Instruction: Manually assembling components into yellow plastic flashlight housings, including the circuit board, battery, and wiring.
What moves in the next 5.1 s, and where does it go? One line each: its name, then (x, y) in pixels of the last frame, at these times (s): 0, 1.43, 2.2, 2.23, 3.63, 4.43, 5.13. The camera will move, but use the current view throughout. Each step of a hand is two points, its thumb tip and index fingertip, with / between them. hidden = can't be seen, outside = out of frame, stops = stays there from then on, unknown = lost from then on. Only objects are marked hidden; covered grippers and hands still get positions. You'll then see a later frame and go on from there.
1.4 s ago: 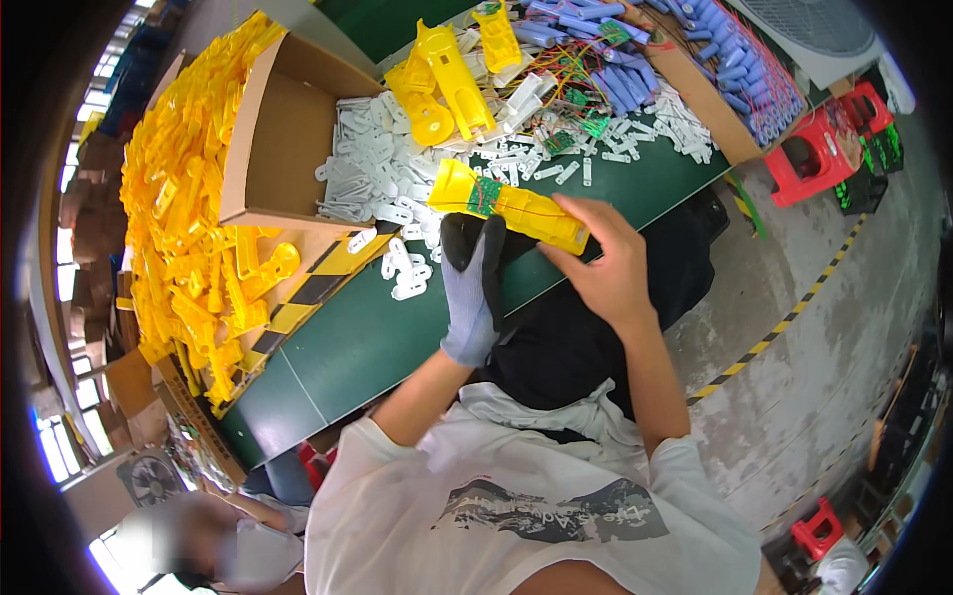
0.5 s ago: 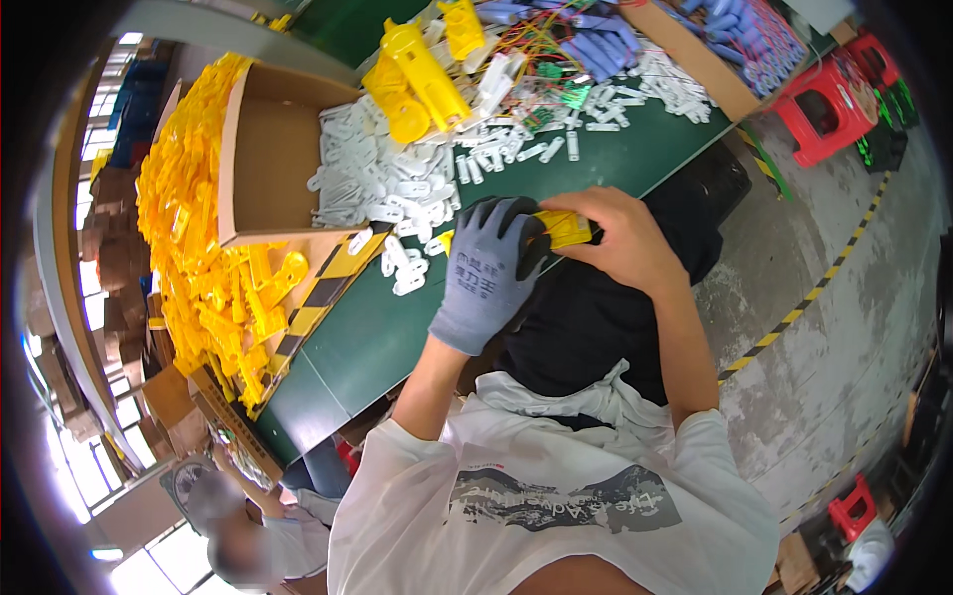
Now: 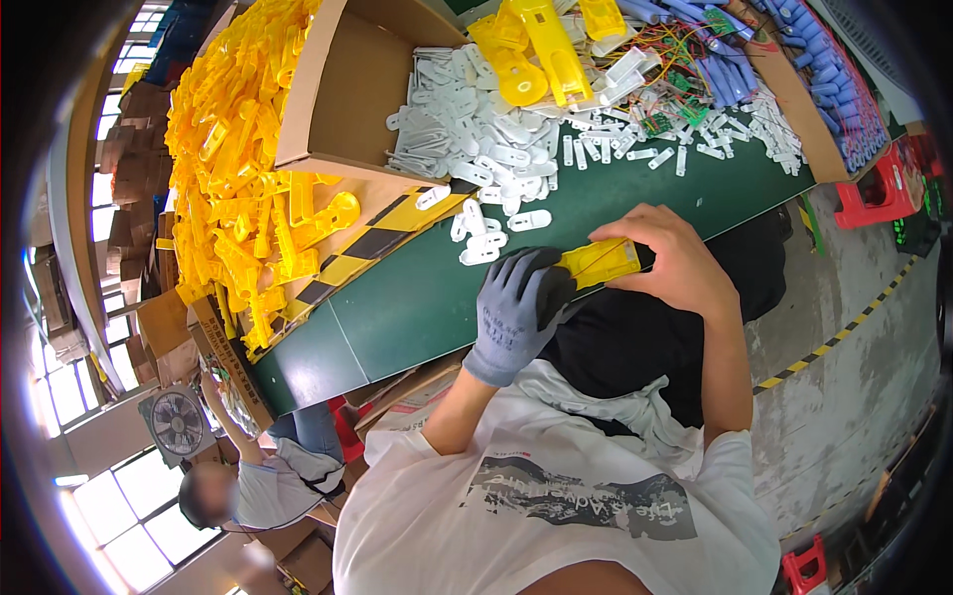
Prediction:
yellow flashlight housing with circuit board: (566, 269) (568, 244) (574, 243) (575, 243) (566, 255) (568, 260) (563, 263)
small white plastic clip: hidden (652, 156) (636, 219) (638, 220) (640, 246) (610, 248) (621, 253)
left hand: (561, 291)/(558, 270) (561, 259)/(559, 240) (567, 261)/(566, 241) (567, 261)/(566, 242) (553, 283)/(552, 255) (562, 286)/(557, 264) (551, 288)/(550, 264)
right hand: (622, 279)/(602, 233) (662, 156)/(674, 155) (651, 218)/(653, 208) (653, 221)/(653, 210) (641, 259)/(642, 230) (646, 183)/(646, 158) (774, 168)/(778, 163)

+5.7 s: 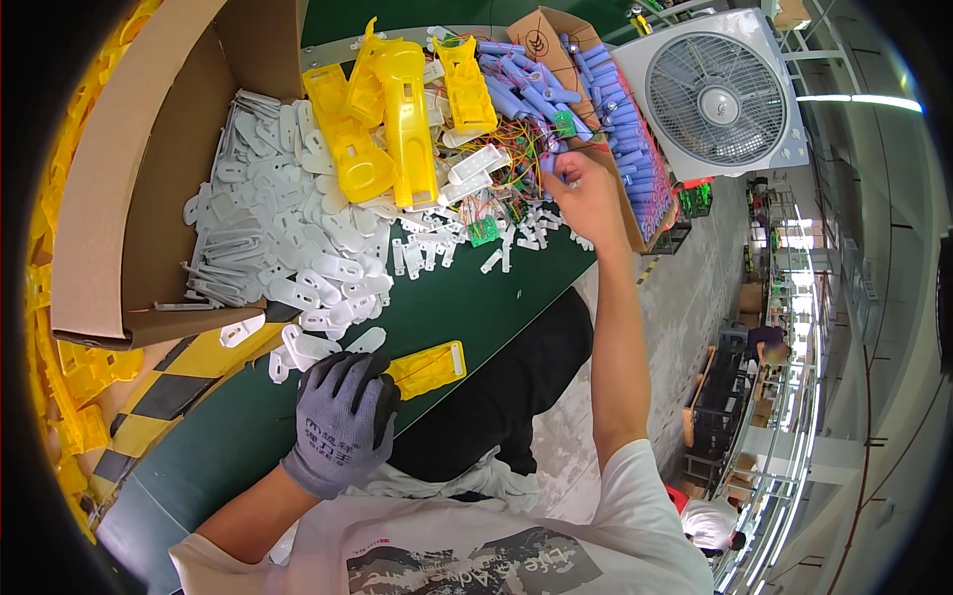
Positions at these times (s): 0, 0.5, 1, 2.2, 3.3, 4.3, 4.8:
yellow flashlight housing with circuit board: (396, 378) (404, 376) (406, 384) (403, 391) (379, 408) (383, 347) (367, 333)
small white plastic clip: (457, 358) (457, 357) hidden hidden (429, 457) (382, 420) (391, 407)
purple cylindrical battery: (549, 161) (538, 304) (431, 374) (438, 382) (396, 436) (381, 378) (376, 375)
white oval switch cover: (366, 342) (366, 342) (366, 342) (366, 342) (366, 342) (386, 322) (395, 313)
left hand: (377, 415)/(385, 385) (397, 400)/(390, 375) (397, 411)/(390, 377) (413, 422)/(403, 365) (383, 393)/(311, 337) (384, 309)/(386, 286) (354, 308)/(359, 281)
right hand: (550, 178)/(557, 172) (539, 306)/(538, 274) (446, 383)/(431, 360) (437, 396)/(423, 374) (405, 471)/(411, 434) (439, 325)/(447, 311) (396, 317)/(407, 296)

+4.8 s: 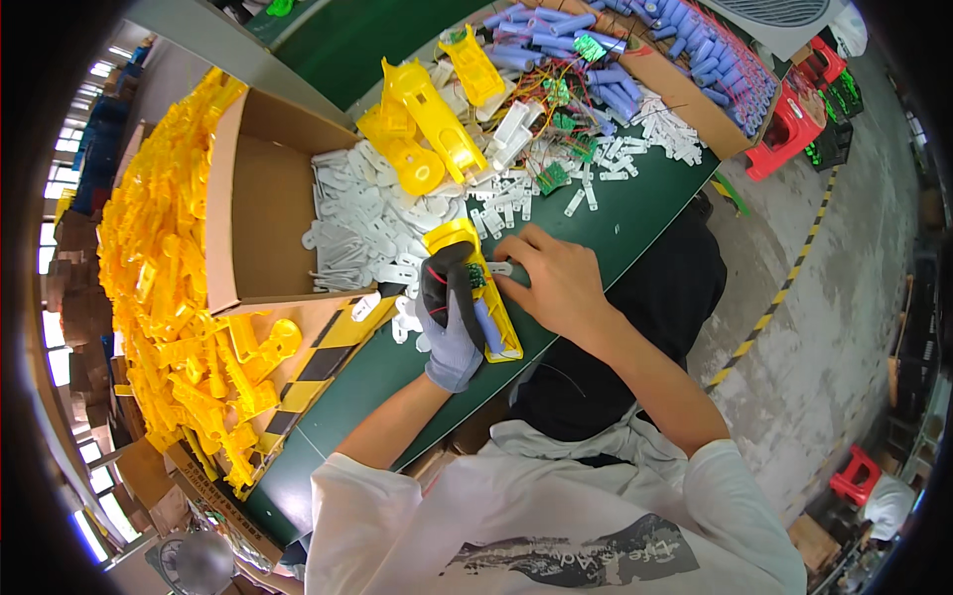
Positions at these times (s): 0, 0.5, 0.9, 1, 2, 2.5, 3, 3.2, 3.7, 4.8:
yellow flashlight housing with circuit board: (475, 290) (498, 287) (505, 287) (509, 287) (505, 287) (507, 292) (503, 292) (498, 305) (454, 165) outside
small white plastic clip: (505, 354) hidden hidden hidden hidden hidden hidden hidden (513, 262) hidden
purple cylindrical battery: (488, 326) (500, 339) hidden hidden hidden hidden hidden hidden (478, 204) outside
white oval switch cover: (500, 269) (540, 298) (542, 293) (539, 299) (526, 283) (525, 285) (517, 282) (507, 269) (461, 149) hidden
left hand: (458, 271)/(460, 249) (498, 278)/(500, 248) (512, 287)/(508, 251) (512, 292)/(511, 256) (515, 295)/(503, 266) (515, 301)/(503, 275) (511, 301)/(507, 272) (489, 305)/(494, 288) (424, 148)/(420, 137) outside
right hand: (507, 273)/(513, 253) (543, 300)/(544, 287) (539, 301)/(536, 287) (536, 308)/(536, 297) (524, 313)/(528, 265) (528, 310)/(526, 270) (517, 311)/(520, 274) (532, 303)/(522, 269) unknown

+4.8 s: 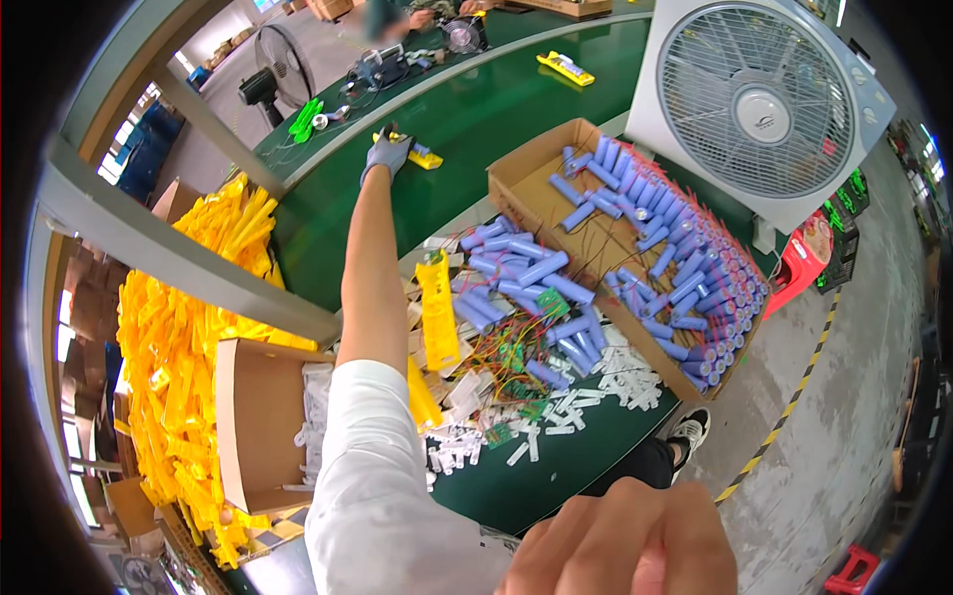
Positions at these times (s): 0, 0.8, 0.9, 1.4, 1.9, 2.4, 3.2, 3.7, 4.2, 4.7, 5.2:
yellow flashlight housing with circuit board: (410, 150) (420, 152) (418, 153) (425, 153) (426, 156) stops
purple cylindrical battery: (420, 149) (425, 156) (422, 157) (431, 152) (432, 156) (434, 164) stops
yellow flashlight housing shell: (438, 309) (438, 309) (438, 309) (438, 309) (438, 309) (436, 330) (433, 362) (414, 375) (358, 363) (352, 354) (399, 347)
green circuit board wired to white module: hidden hidden hidden hidden hidden hidden hidden (526, 332) (487, 220) (503, 222) (483, 360)
left hand: (412, 136)/(389, 122) (413, 145)/(399, 131) (411, 147)/(396, 133) (420, 140)/(388, 134) (467, 127)/(442, 122) (487, 277)/(435, 234) (447, 390)/(402, 347) (442, 403)/(390, 357) (362, 363)/(366, 332) (366, 357)/(369, 321) (400, 350)/(420, 318)

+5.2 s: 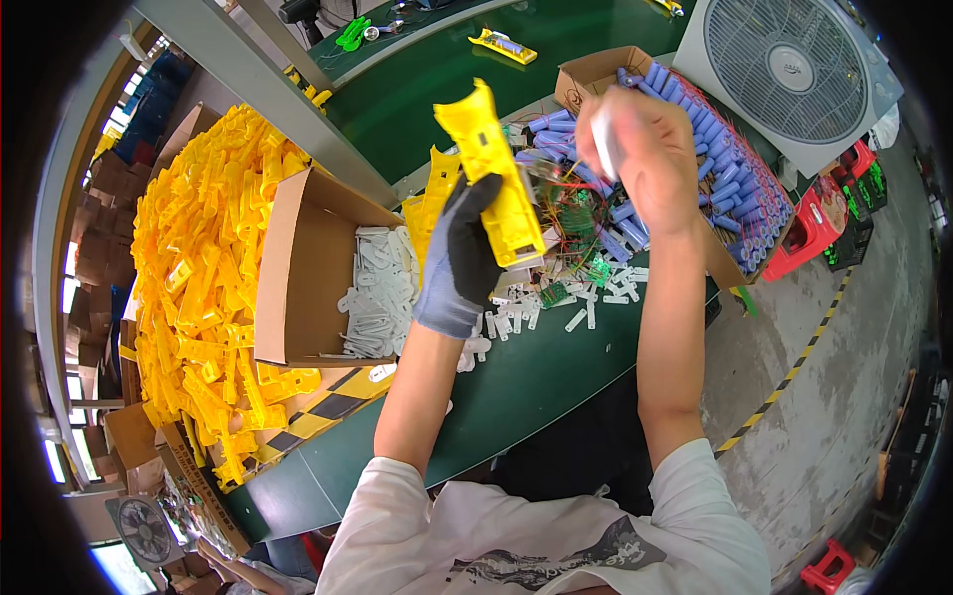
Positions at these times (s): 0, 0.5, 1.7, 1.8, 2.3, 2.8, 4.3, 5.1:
yellow flashlight housing shell: (490, 174) (410, 164) (485, 215) (477, 210) (495, 201) (470, 177) (437, 154) (328, 212)
green circuit board wired to white module: (606, 141) (461, 178) (586, 88) (587, 78) (580, 86) (589, 82) (509, 157) (449, 197)
left hand: (488, 181)/(503, 163) (399, 177)/(426, 153) (496, 216)/(491, 203) (491, 210)/(486, 197) (499, 200)/(499, 187) (467, 171)/(479, 166) (450, 181)/(454, 149) (373, 194)/(354, 146)
right hand: (629, 98)/(584, 132) (510, 220)/(495, 180) (585, 114)/(584, 79) (579, 107)/(578, 79) (606, 91)/(587, 80) (599, 91)/(583, 74) (504, 170)/(506, 139) (445, 203)/(448, 220)

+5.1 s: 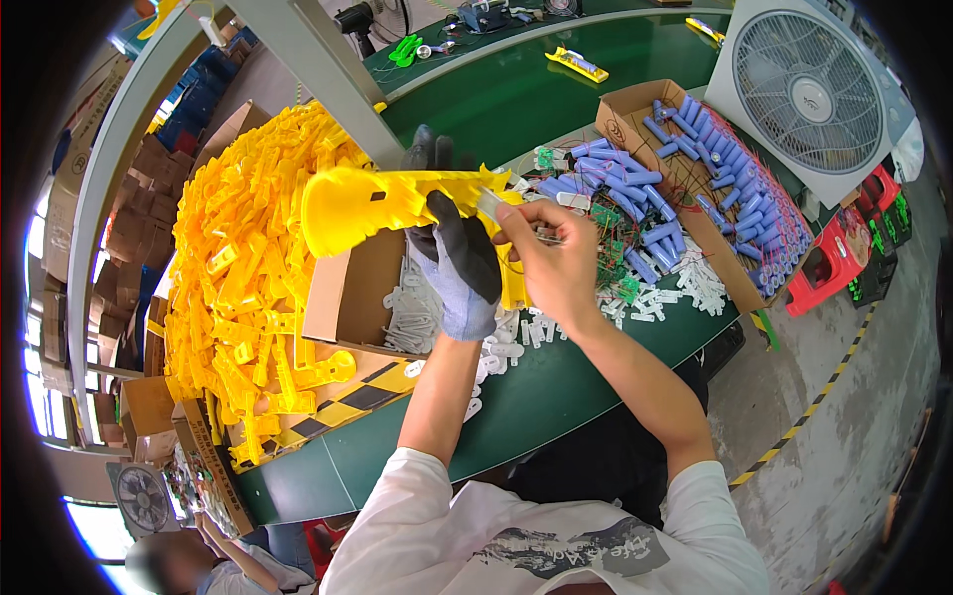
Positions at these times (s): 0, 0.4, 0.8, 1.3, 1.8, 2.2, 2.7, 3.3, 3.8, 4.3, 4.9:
yellow flashlight housing shell: (405, 202) (436, 178) (351, 172) (325, 182) (519, 201) (493, 189) (503, 198) (516, 201) (516, 201) (518, 204) (524, 205)
green circuit board wired to white module: (497, 208) (553, 204) (571, 192) (566, 179) (554, 191) (523, 188) (526, 177) (528, 169) (521, 169) (516, 170) (523, 172)
left hand: (434, 197)/(417, 154) (453, 191)/(461, 145) (399, 182)/(369, 163) (374, 190)/(340, 180) (533, 227)/(483, 153) (498, 184)/(481, 154) (463, 172)/(488, 139) (484, 174)/(499, 138) (483, 173)/(501, 140) (491, 174)/(504, 152) (501, 185)/(492, 155)
right hand: (494, 213)/(495, 229) (511, 201)/(526, 202) (553, 195)/(553, 179) (557, 185)/(558, 172) (534, 154)/(565, 213) (530, 164)/(539, 188) (545, 179)/(543, 168) (548, 173)/(544, 160) (544, 171)/(538, 155) (543, 158)/(545, 173) (542, 176)/(550, 192)

